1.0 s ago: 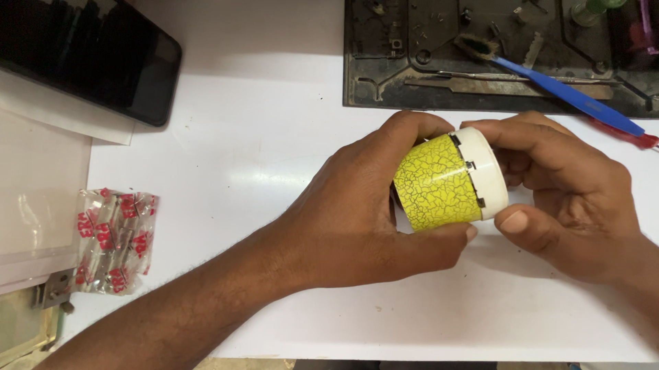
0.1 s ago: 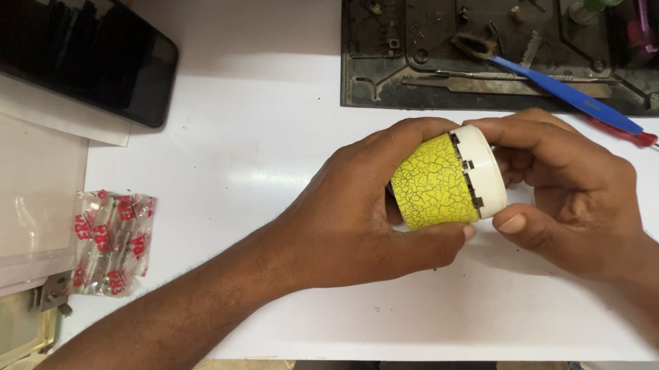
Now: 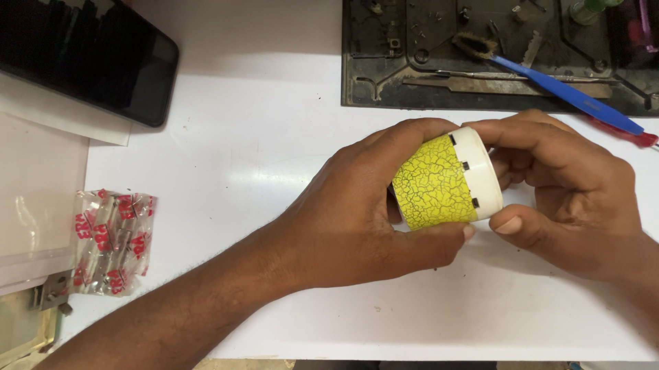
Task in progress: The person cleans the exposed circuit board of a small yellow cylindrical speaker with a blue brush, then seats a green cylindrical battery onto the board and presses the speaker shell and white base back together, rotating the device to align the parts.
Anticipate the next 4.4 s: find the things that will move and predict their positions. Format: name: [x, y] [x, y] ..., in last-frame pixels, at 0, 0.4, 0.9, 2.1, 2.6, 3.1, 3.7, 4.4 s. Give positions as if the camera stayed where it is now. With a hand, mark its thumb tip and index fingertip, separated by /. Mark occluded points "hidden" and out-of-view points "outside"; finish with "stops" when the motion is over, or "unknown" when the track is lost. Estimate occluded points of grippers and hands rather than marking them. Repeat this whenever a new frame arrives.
yellow cylindrical speaker with white base: [447, 180] [442, 178] [435, 173] [453, 192] [456, 175] [452, 179] [437, 160] [437, 160]
green cylindrical battery: hidden hidden hidden hidden hidden hidden [339, 258] [375, 267]
left hand: [464, 245]/[461, 137] [455, 241]/[452, 127] [450, 228]/[462, 113] [448, 244]/[468, 136] [446, 229]/[441, 109] [444, 246]/[450, 123] [397, 175]/[413, 80] [374, 143]/[390, 58]
right hand: [496, 219]/[478, 131] [487, 222]/[475, 130] [477, 228]/[481, 125] [470, 245]/[478, 129] [484, 217]/[477, 129] [481, 167]/[472, 140] [466, 212]/[475, 198] [379, 276]/[360, 239]

